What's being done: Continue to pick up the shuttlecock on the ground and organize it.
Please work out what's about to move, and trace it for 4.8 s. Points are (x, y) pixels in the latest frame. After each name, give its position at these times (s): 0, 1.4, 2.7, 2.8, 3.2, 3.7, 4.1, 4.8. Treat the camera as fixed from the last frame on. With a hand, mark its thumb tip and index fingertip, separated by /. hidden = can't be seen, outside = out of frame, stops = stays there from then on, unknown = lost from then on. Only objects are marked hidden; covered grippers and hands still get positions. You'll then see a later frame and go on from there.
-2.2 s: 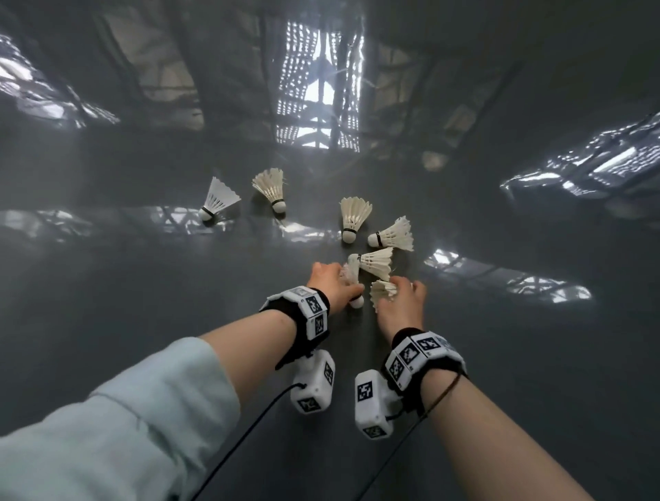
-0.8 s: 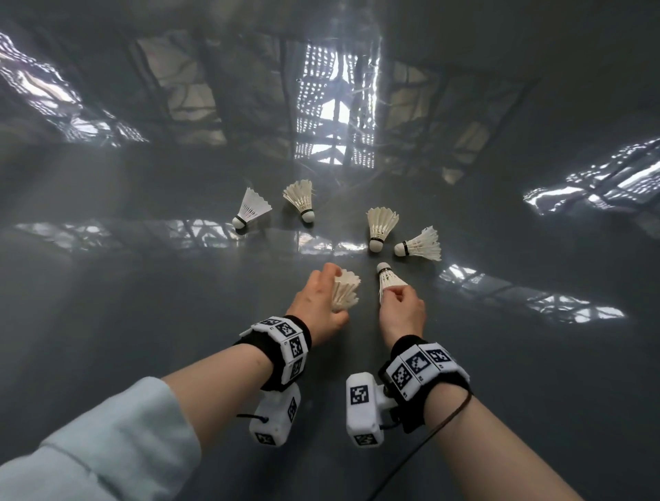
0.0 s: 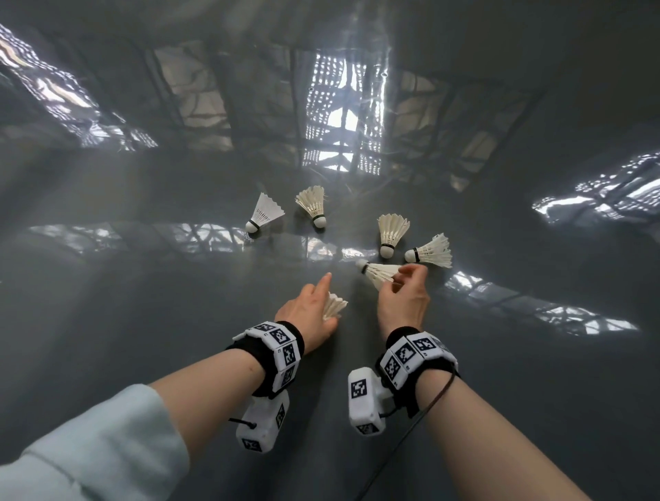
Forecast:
stack of white feather shuttlecocks: (331, 306) (345, 277) (276, 280) (281, 284) (276, 286) (251, 274) (229, 256) (217, 267)
white feather shuttlecock: (431, 252) (400, 254) hidden hidden hidden hidden hidden hidden
cream feather shuttlecock: (391, 233) (391, 233) (333, 255) (338, 245) (288, 264) hidden hidden hidden
cream feather shuttlecock: (313, 206) (313, 206) (313, 206) (313, 206) (313, 206) (313, 206) (313, 206) (287, 213)
left hand: (339, 315)/(329, 272) (352, 295)/(340, 238) (278, 300)/(271, 253) (282, 306)/(277, 256) (280, 316)/(271, 245) (268, 299)/(250, 225) (248, 273)/(222, 222) (237, 276)/(200, 239)
right hand: (393, 283)/(399, 271) (408, 260)/(413, 262) (319, 259)/(347, 248) (322, 245)/(353, 235) (294, 248)/(291, 252) (272, 241)/(259, 250) (302, 237)/(309, 221) (291, 234)/(297, 215)

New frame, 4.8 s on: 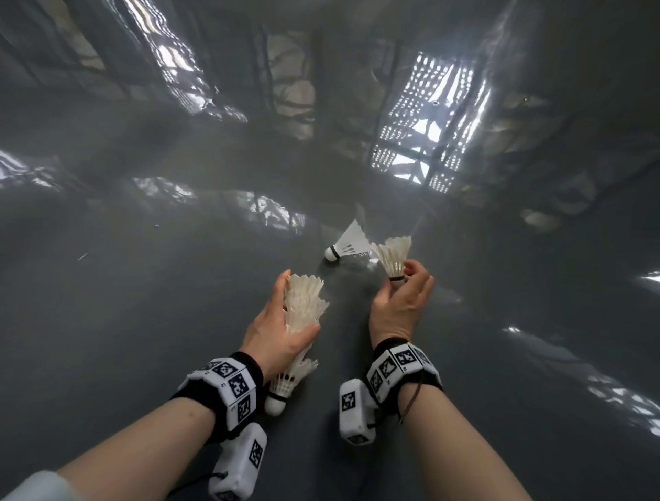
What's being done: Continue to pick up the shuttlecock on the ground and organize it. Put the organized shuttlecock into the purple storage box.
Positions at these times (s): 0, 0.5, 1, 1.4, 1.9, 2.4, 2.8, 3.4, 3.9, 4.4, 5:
stack of white feather shuttlecocks: (302, 310) (302, 309) (262, 321) (132, 347) outside outside outside outside outside stops
cream feather shuttlecock: (393, 257) (356, 258) (296, 273) (272, 281) outside outside outside outside outside outside outside
white plastic shuttlecock: (348, 243) (321, 261) (211, 271) (78, 284) outside outside outside outside outside outside outside
left hand: (321, 324)/(289, 267) (323, 322)/(291, 266) (277, 335)/(258, 280) (161, 365)/(136, 282) outside outside outside outside outside outside outside
right hand: (390, 283)/(405, 263) (350, 273)/(357, 263) (293, 297)/(296, 285) (272, 306)/(275, 311) outside outside outside outside outside outside unknown

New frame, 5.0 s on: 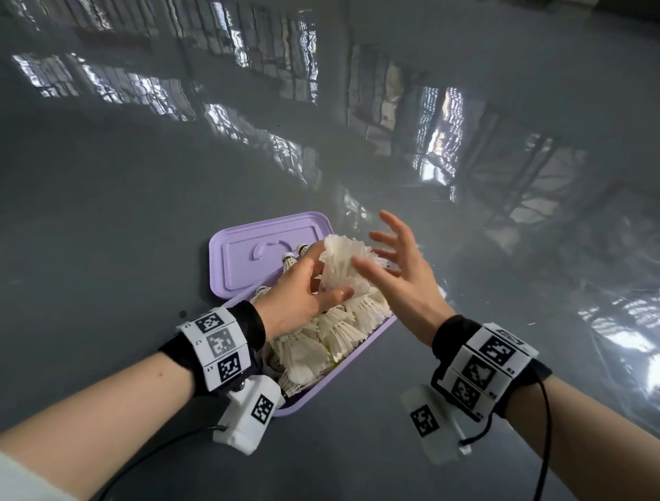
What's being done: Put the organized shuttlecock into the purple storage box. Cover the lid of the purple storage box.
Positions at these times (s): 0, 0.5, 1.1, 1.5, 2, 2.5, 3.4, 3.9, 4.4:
white plastic shuttlecock: (337, 273) (280, 283) (260, 350) (254, 346) (254, 346) (254, 346) (254, 346) hidden hidden
purple box lid with handle: (268, 251) (268, 251) (268, 251) (268, 251) (269, 252) (273, 249) (322, 263) (311, 294) (312, 315)
left hand: (360, 289)/(343, 244) (270, 301)/(289, 254) (233, 341)/(271, 342) (220, 327)/(250, 311) (213, 283)/(209, 288) (217, 281)/(219, 283) (210, 233)/(220, 235) (218, 276)/(208, 262) (246, 321)/(197, 301)
right hand: (352, 254)/(370, 217) (364, 252)/(362, 240) (364, 296)/(359, 282) (382, 285)/(370, 272) (418, 290)/(410, 275) (423, 281)/(415, 267) (401, 223)/(398, 240) (377, 256)/(378, 255) (364, 259)/(369, 260)

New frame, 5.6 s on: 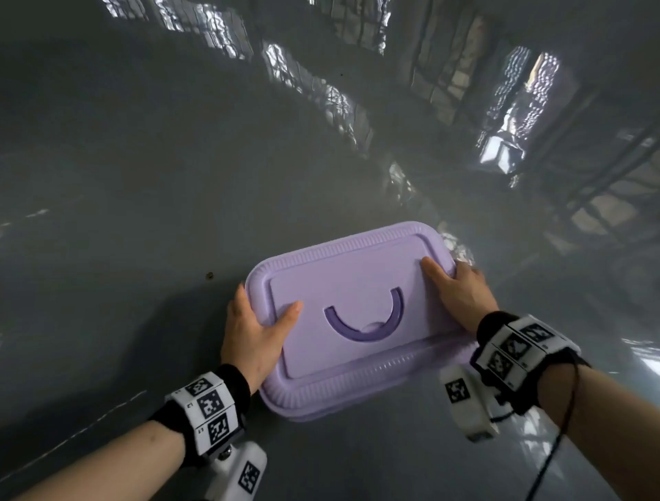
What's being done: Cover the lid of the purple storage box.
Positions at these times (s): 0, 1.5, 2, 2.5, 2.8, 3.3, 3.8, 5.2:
purple box lid with handle: (358, 315) (384, 319) stops
purple storage box: (360, 341) (395, 317) (381, 322) (376, 321) (378, 321) (379, 325) (384, 323) (395, 328)
left hand: (298, 307)/(257, 283) (311, 290)/(284, 259) (280, 286)/(287, 297) (281, 283)/(277, 293) (290, 288)/(282, 293) (288, 294)/(281, 303) (280, 280)/(283, 310) (318, 299)/(304, 263)
right hand: (425, 259)/(443, 271) (457, 246)/(464, 282) (452, 246)/(457, 279) (451, 245)/(458, 279) (453, 245)/(460, 282) (452, 244)/(458, 281) (457, 244)/(460, 278) (458, 247)/(467, 285)

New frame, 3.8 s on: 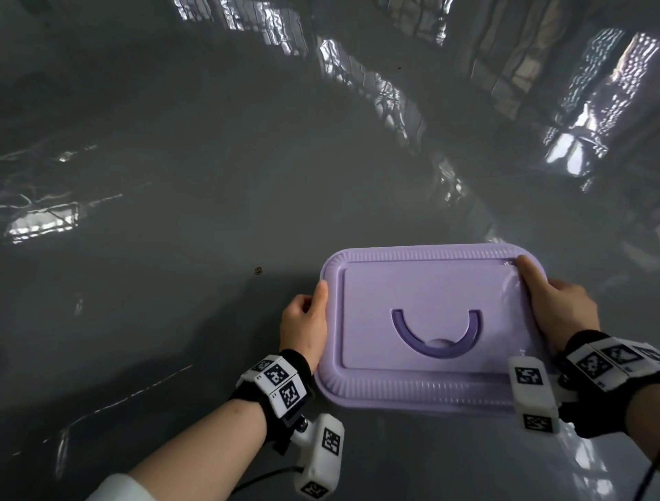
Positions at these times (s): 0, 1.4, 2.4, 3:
purple box lid with handle: (433, 324) (432, 328) (442, 342) (446, 345)
purple storage box: (433, 341) (431, 348) (444, 368) (445, 370)
left hand: (322, 281)/(323, 311) (360, 305)/(348, 265) (501, 392)/(553, 295) (507, 395)/(556, 297)
right hand: (523, 257)/(523, 296) (524, 260)/(531, 304) (556, 329)/(534, 334) (568, 336)/(553, 329)

